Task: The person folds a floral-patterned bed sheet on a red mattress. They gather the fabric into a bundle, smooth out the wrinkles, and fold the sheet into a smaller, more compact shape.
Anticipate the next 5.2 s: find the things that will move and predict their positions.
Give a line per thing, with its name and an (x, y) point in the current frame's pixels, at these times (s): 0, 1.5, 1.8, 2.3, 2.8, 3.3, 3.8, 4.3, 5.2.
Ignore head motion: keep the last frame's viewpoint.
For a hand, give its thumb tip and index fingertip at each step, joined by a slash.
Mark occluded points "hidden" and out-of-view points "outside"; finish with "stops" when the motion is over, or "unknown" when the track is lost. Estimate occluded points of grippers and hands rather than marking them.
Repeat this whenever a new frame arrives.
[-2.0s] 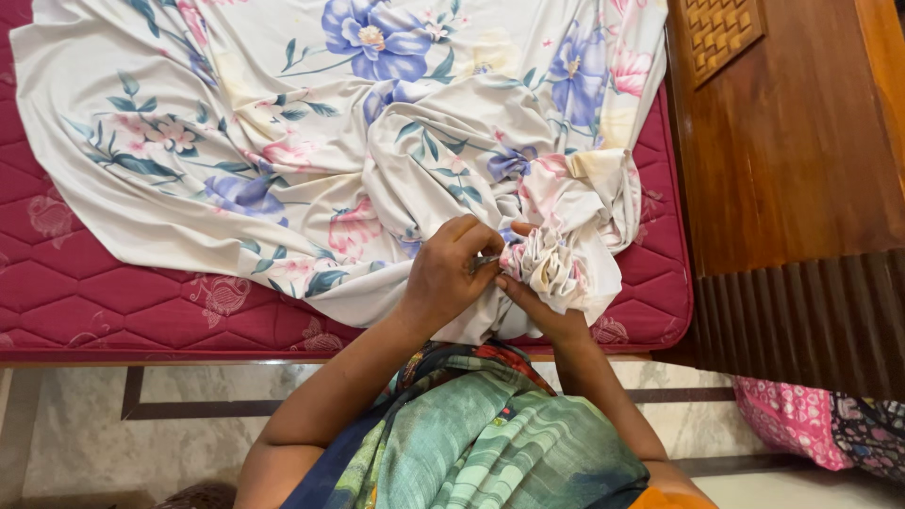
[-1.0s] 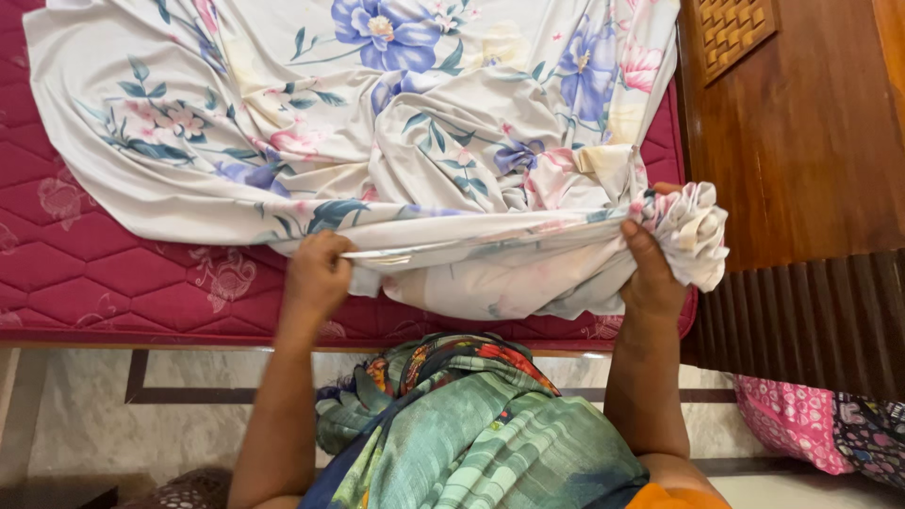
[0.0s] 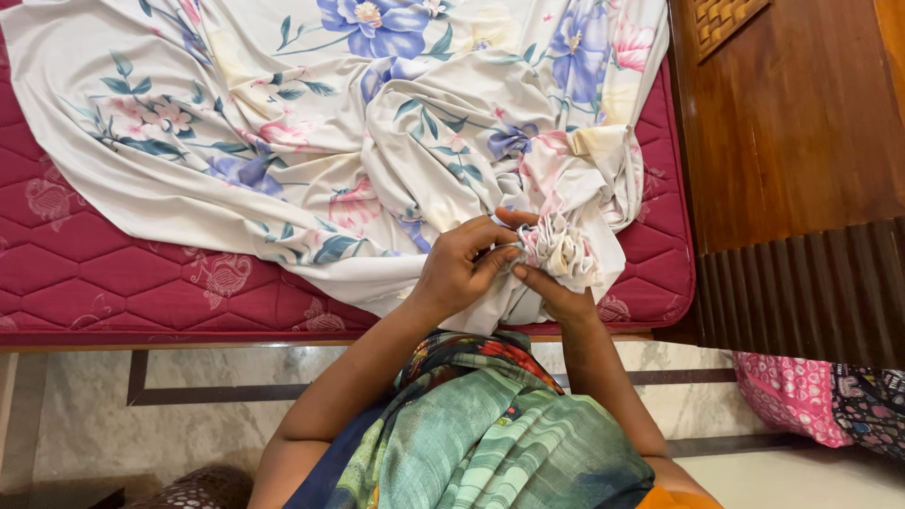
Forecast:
white floral bed sheet: (361, 141) (360, 139) (365, 143) (349, 137) (350, 138) (365, 132) (363, 126) (363, 145) (397, 149)
left hand: (512, 252)/(511, 241) (504, 283)/(494, 248) (446, 272)/(435, 257) (479, 280)/(465, 239) (400, 253)/(390, 220) (418, 244)/(410, 197) (293, 186)/(273, 193) (309, 251)/(300, 237) (525, 291)/(533, 274)
right hand: (515, 271)/(523, 213) (526, 277)/(542, 233) (546, 278)/(565, 232) (489, 309)/(491, 270) (644, 259)/(663, 250) (821, 259)/(832, 260) (650, 242)/(674, 256) (578, 218)/(596, 207) (535, 247)/(539, 236)

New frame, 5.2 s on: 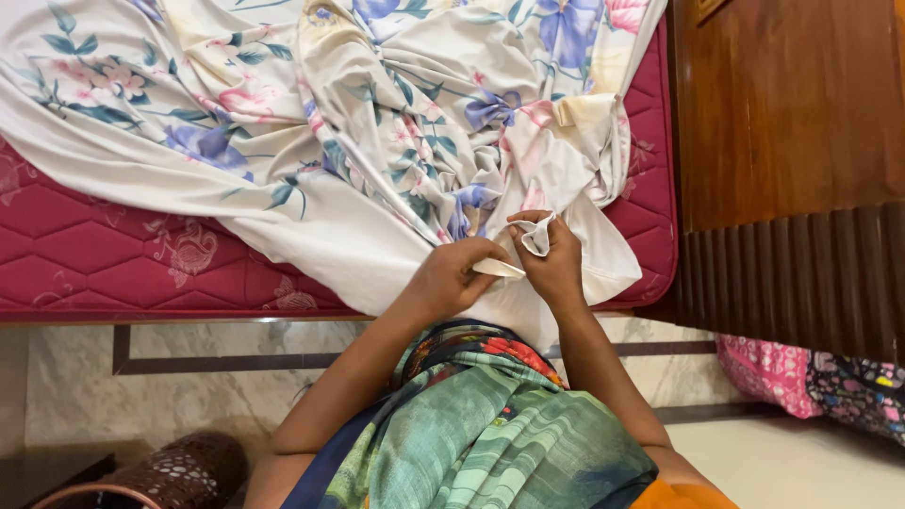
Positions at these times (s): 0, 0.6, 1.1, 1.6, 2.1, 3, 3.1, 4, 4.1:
white floral bed sheet: (361, 127) (392, 120) (396, 128) (404, 137) (409, 130) (412, 129) (416, 128) (422, 133) (422, 133)
left hand: (499, 279)/(507, 261) (530, 208)/(524, 196) (531, 216)/(525, 205) (523, 190)/(504, 192) (474, 187)/(456, 191) (525, 250)/(510, 241) (531, 259)/(516, 241) (516, 249)/(506, 253) (517, 250)/(507, 253)
right hand: (513, 231)/(517, 220) (535, 238)/(534, 191) (557, 199)/(559, 186) (513, 259)/(518, 220) (525, 236)/(523, 228) (518, 237)/(514, 235) (519, 235)/(514, 235) (524, 226)/(514, 219) (525, 228)/(512, 221)

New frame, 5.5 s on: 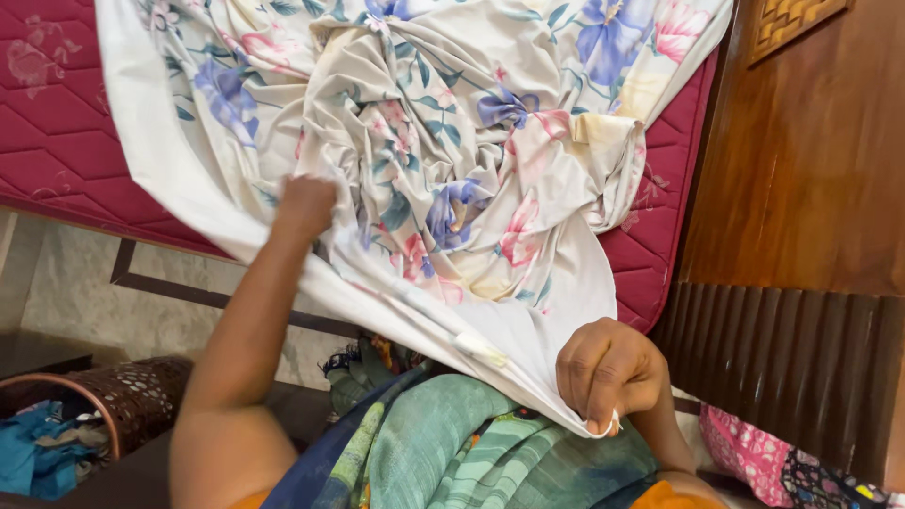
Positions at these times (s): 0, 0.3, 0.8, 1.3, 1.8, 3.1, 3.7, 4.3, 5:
white floral bed sheet: (403, 156) (406, 134) (374, 101) (370, 109) (383, 111) (391, 120) (416, 118) (405, 117) (397, 116)
left hand: (322, 207)/(331, 204) (420, 214)/(430, 207) (189, 19)/outside (262, 190)/(271, 183) (371, 160)/(380, 148) (411, 196)/(411, 190) (428, 91)/(437, 67) (440, 189)/(438, 175) (410, 195)/(408, 198)
right hand: (613, 417)/(600, 429) (603, 439)/(587, 450) (623, 287)/(621, 285) (572, 280)/(572, 269) (807, 396)/(786, 391) (818, 394)/(815, 380) (812, 390)/(805, 384) (779, 347)/(779, 345) (772, 336)/(776, 332)

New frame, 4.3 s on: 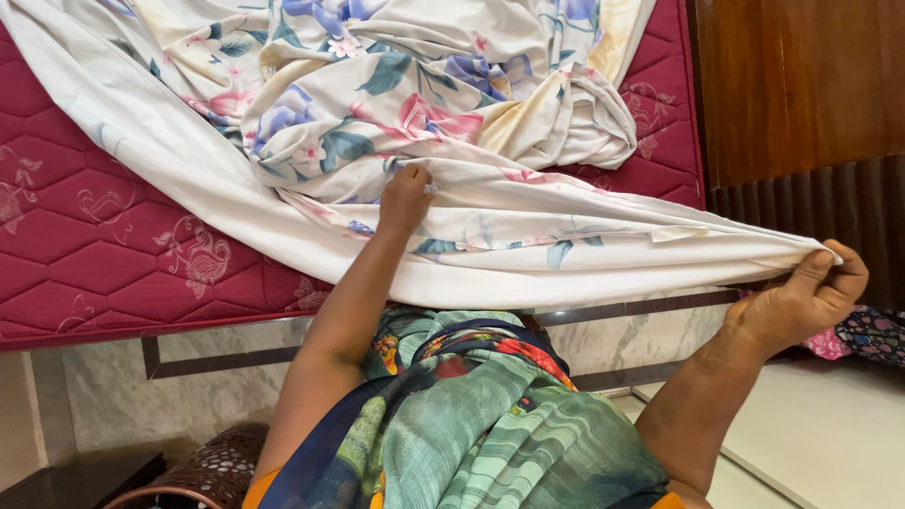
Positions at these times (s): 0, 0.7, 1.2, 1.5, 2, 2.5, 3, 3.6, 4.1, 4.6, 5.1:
white floral bed sheet: (375, 141) (366, 145) (364, 151) (367, 150) (372, 147) (383, 150) (378, 147) (361, 141) (359, 148) (430, 155) (433, 172)
left hand: (433, 195)/(427, 183) (405, 213)/(404, 217) (376, 196)/(382, 190) (385, 206)/(378, 194) (381, 197)/(383, 199) (386, 126)/(364, 102) (396, 225)/(393, 212) (398, 232)/(392, 220) (344, 219)/(346, 201) (332, 174)/(326, 158) (423, 215)/(412, 204)
right hand: (828, 252)/(828, 251) (818, 242)/(821, 236) (844, 250)/(845, 245) (844, 252)/(845, 247) (832, 246)/(833, 242) (765, 217)/(765, 217) (769, 212)/(767, 209) (787, 231)/(786, 229) (802, 229)/(800, 226) outside outside

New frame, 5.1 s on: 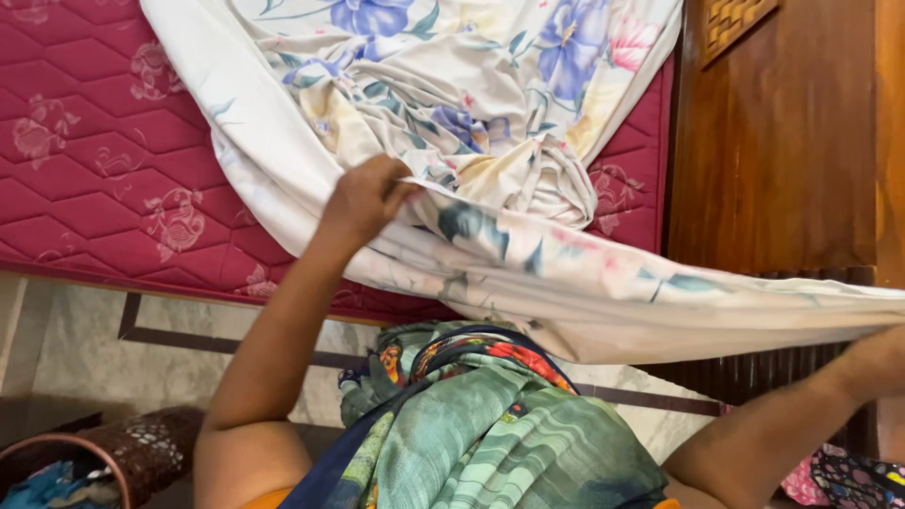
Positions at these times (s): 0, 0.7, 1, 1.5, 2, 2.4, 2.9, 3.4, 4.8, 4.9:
white floral bed sheet: (431, 163) (405, 151) (412, 156) (413, 161) (408, 168) (405, 160) (403, 150) (391, 143) (390, 104) (390, 98)
left hand: (414, 190)/(406, 178) (522, 277)/(513, 256) (429, 234)/(443, 200) (398, 212)/(402, 207) (383, 148)/(384, 150) (419, 191)/(423, 181) (469, 220)/(471, 190) (429, 134)/(429, 135) (473, 217)/(475, 193) (462, 205)/(469, 187)
right hand: outside/(882, 306) (535, 280)/(527, 274) (547, 320)/(539, 305) (643, 300)/(638, 284) (674, 261)/(670, 251) (688, 260)/(683, 252) (712, 270)/(705, 262) (723, 285)/(716, 281) (729, 307)/(718, 305) (731, 310)/(719, 307)

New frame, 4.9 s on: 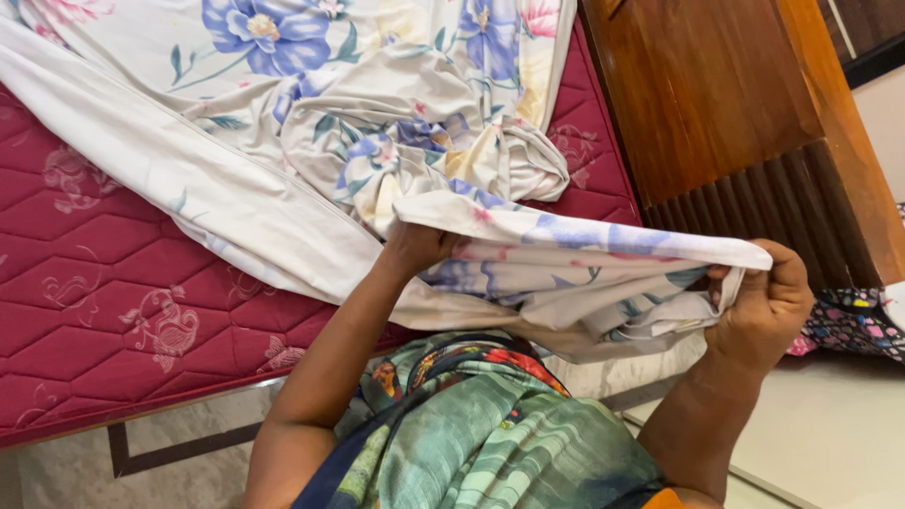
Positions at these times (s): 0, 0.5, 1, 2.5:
white floral bed sheet: (361, 156) (363, 161) (367, 170) (363, 179)
left hand: (460, 229)/(459, 210) (442, 264)/(440, 253) (430, 285)/(414, 275) (391, 261)/(379, 262)
right hand: (758, 252)/(745, 253) (725, 241)/(715, 241) (741, 236)/(727, 241) (700, 216)/(691, 219)

